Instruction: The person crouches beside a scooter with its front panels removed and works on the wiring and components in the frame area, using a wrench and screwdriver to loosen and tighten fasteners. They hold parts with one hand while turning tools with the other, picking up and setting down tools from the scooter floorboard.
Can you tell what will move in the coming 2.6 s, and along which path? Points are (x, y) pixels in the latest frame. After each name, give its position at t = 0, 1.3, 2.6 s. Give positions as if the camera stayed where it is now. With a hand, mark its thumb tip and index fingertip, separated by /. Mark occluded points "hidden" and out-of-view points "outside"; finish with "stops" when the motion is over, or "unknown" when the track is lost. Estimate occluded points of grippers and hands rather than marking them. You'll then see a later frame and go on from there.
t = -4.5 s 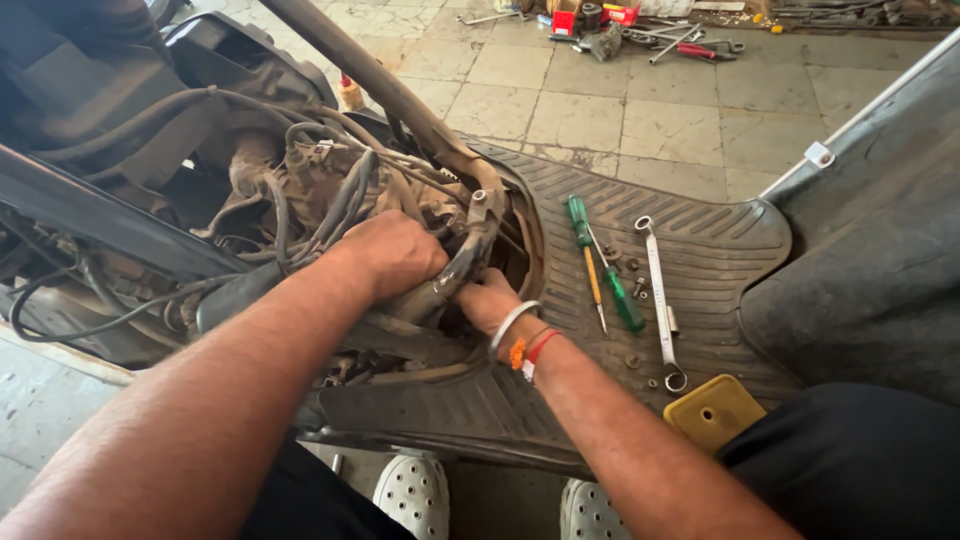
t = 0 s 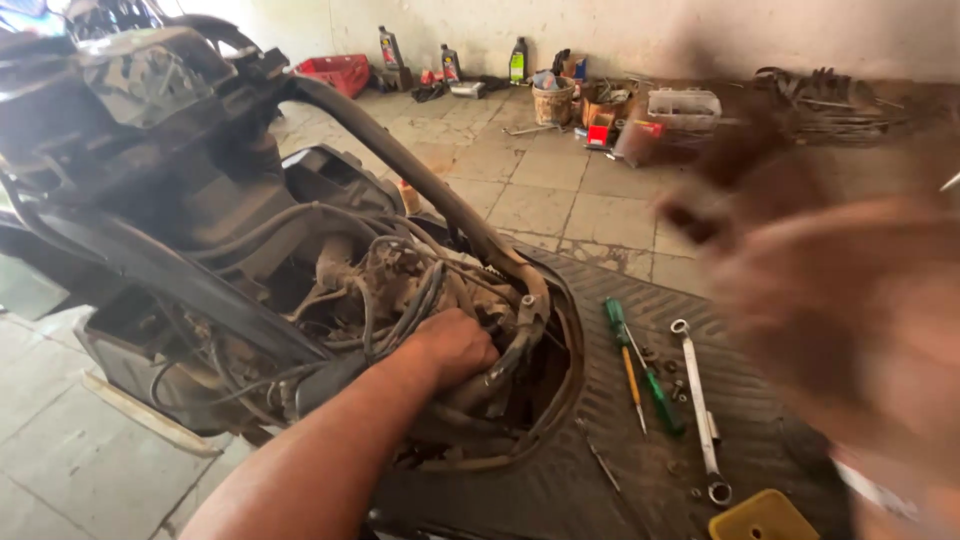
right hand: (665, 244)/(643, 194) (485, 398)/(482, 388) (481, 396)/(480, 390)

